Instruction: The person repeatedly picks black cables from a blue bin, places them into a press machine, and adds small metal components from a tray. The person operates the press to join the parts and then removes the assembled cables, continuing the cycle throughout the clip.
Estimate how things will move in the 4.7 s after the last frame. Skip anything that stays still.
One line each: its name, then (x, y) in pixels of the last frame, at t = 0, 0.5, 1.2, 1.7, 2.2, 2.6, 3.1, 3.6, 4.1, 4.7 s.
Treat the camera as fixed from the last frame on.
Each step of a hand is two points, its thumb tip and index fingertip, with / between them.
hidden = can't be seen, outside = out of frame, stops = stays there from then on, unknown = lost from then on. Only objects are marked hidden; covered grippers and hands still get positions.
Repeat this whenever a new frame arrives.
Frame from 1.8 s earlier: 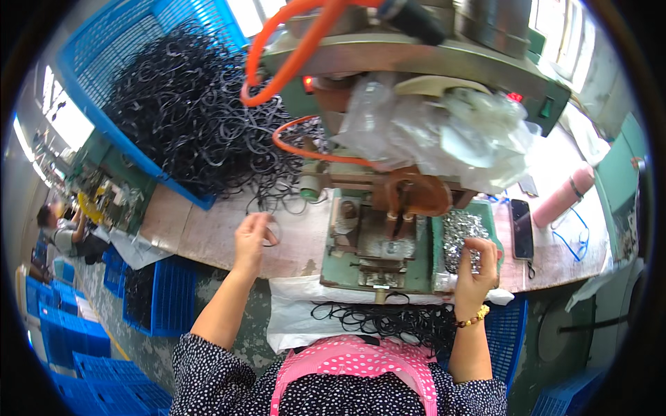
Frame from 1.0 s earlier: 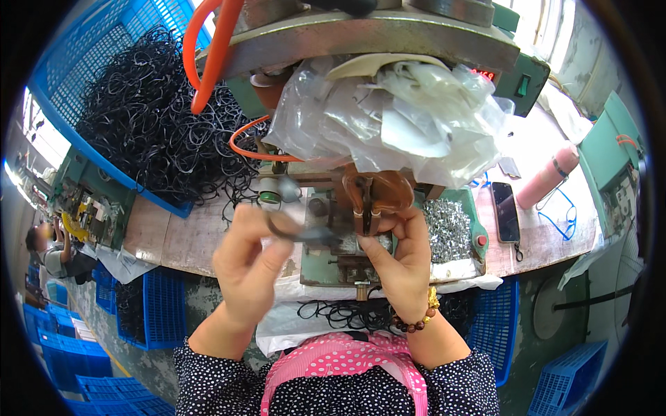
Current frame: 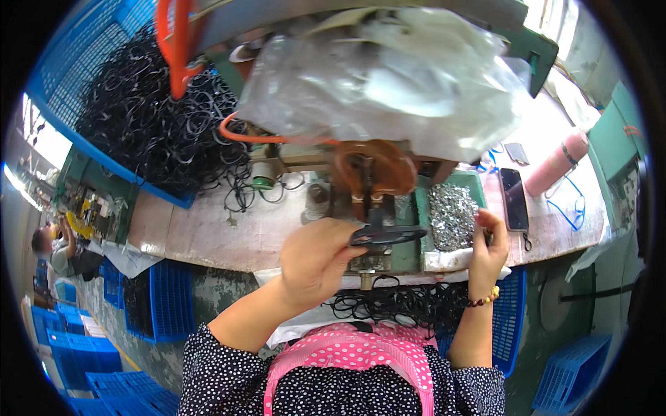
black eyeglass frame: (387, 235) (419, 218) (419, 214) (419, 214) (419, 214) hidden hidden hidden hidden hidden
black eyeglass frame: hidden (220, 210) (220, 210) (240, 219) (187, 216) (234, 191) (370, 215) (375, 221) (406, 216) (406, 216)
left hand: (361, 252)/(360, 234) (369, 246)/(365, 231) (268, 229)/(261, 227) (271, 198)/(266, 197) (194, 208)/(206, 196) (233, 193)/(246, 176) (358, 238)/(355, 222) (364, 244)/(358, 228) (276, 220)/(271, 205) (241, 211)/(238, 212)
right hand: (478, 223)/(480, 213) (452, 222)/(452, 218) (460, 224)/(462, 219) (462, 227)/(462, 222) (435, 229)/(438, 219) (365, 228)/(387, 188) (434, 222)/(447, 197) (473, 227)/(481, 212) (447, 222)/(449, 217) (461, 223)/(460, 216)

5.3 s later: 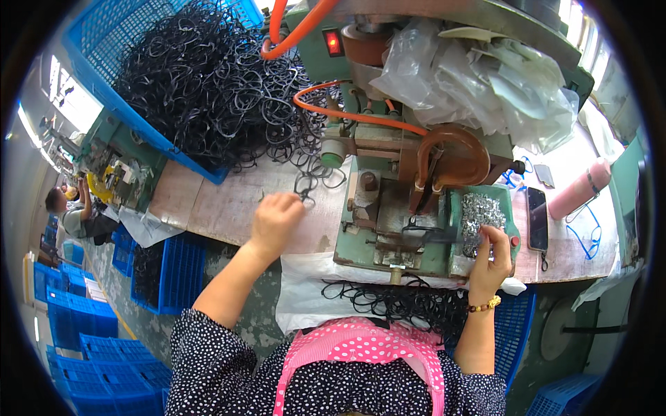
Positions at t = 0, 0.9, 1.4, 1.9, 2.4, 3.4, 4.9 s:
black eyeglass frame: (297, 203) (272, 175) (315, 154) (393, 227) (408, 219) (447, 217) hidden
black eyeglass frame: hidden (319, 205) (319, 205) (319, 205) (319, 205) (314, 209) (321, 150)
left hand: (301, 209)/(301, 205) (269, 192)/(268, 186) (314, 180)/(326, 163) (385, 236)/(391, 224) (404, 233)/(408, 220) (326, 201)/(311, 202) (319, 171)/(320, 153)
right hand: (485, 235)/(486, 229) (484, 234)/(484, 229) (412, 222)/(433, 192) (432, 222)/(447, 193) (504, 237)/(512, 221) (484, 232)/(484, 228) (411, 223)/(429, 196)

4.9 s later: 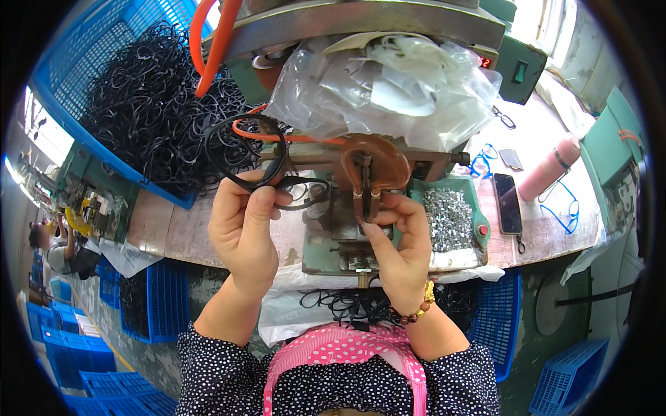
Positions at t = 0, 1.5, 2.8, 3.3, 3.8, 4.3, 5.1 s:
black eyeglass frame: (271, 168) (399, 217) (401, 220) hidden hidden hidden hidden
black eyeglass frame: hidden hidden (257, 204) (265, 211) (271, 177) (353, 225) (374, 233)
left hand: (265, 191)/(265, 173) (342, 234)/(340, 217) (252, 200)/(254, 203) (255, 214)/(257, 210) (254, 195)/(262, 179) (338, 237)/(343, 227) (367, 247)/(363, 230)
right hand: (368, 228)/(382, 199) (439, 227)/(442, 224) (447, 229)/(447, 224) (448, 229)/(446, 226) (369, 228)/(385, 200) (394, 225)/(406, 196) (465, 229)/(469, 217)

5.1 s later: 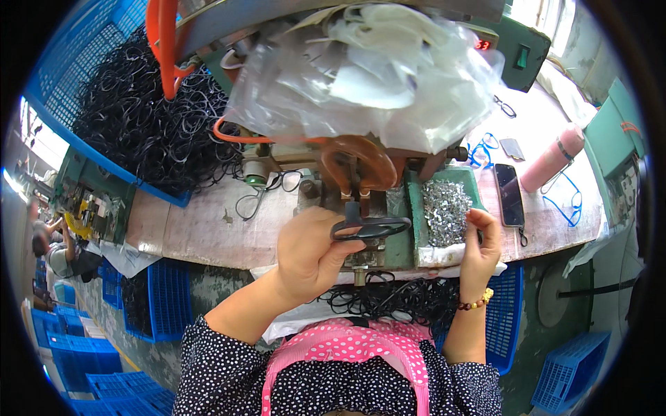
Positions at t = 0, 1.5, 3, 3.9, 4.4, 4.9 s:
black eyeglass frame: (371, 228) (390, 211) hidden hidden hidden hidden
black eyeglass frame: (253, 198) (250, 216) (238, 184) (372, 222) (363, 217) (379, 214)
left hand: (361, 245)/(356, 228) (239, 203)/(240, 205) (242, 199)/(258, 182) (359, 243)/(356, 224) (349, 235)/(349, 221) (362, 236)/(356, 221)
right hand: (466, 223)/(470, 210) (450, 226)/(450, 221) (360, 222)/(376, 191) (476, 220)/(486, 205) (458, 409)/(447, 415) outside

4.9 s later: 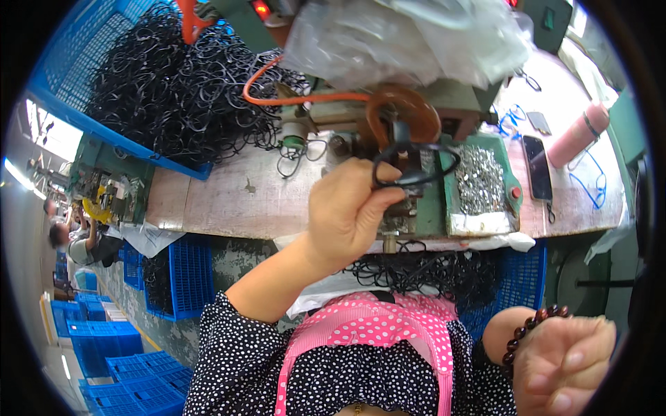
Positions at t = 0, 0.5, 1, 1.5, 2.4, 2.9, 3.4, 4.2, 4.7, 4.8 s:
black eyeglass frame: (292, 158) (292, 158) (293, 161) (286, 148) (285, 120) (388, 177) (407, 191) (411, 171) stops
black eyeglass frame: hidden hidden hidden hidden hidden (296, 157) (296, 157) (298, 166) (295, 179) (295, 176)
left hand: (395, 196)/(388, 179) (358, 205)/(348, 175) (298, 175)/(283, 163) (283, 172)/(278, 162) (281, 151)/(276, 130) (369, 202)/(369, 184) (391, 208)/(386, 185) (296, 156)/(291, 153) (288, 165)/(278, 166) (277, 165)/(271, 167)

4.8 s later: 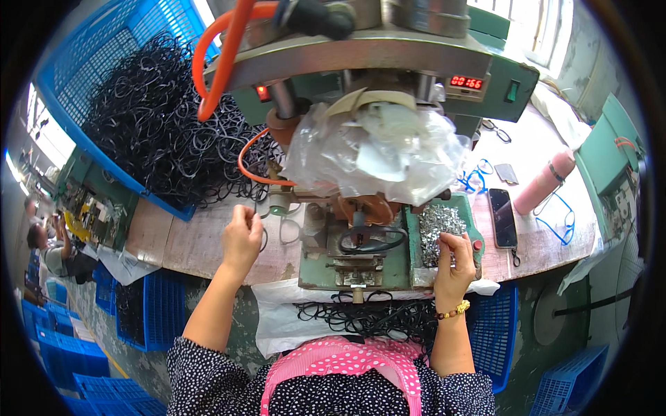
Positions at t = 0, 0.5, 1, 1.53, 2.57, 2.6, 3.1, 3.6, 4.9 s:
black eyeglass frame: (275, 229) (246, 221) (265, 201) (272, 201) (270, 198) (264, 206) (372, 247) (386, 249) (396, 235)
black eyeglass frame: hidden hidden hidden hidden hidden hidden (290, 221) (290, 221) (279, 248)
left hand: (259, 217)/(253, 218) (237, 231)/(242, 218) (259, 217)/(263, 202) (263, 216)/(269, 204) (272, 222)/(278, 209) (276, 232)/(282, 218) (360, 264)/(359, 246) (363, 263)/(359, 246) (279, 259)/(285, 262)
right hand: (446, 244)/(443, 237) (434, 239)/(433, 232) (379, 241)/(379, 231) (360, 244)/(376, 216) (375, 246)/(382, 215) (376, 245)/(382, 214) (459, 239)/(467, 218) (433, 246)/(434, 243) (440, 249)/(439, 243)

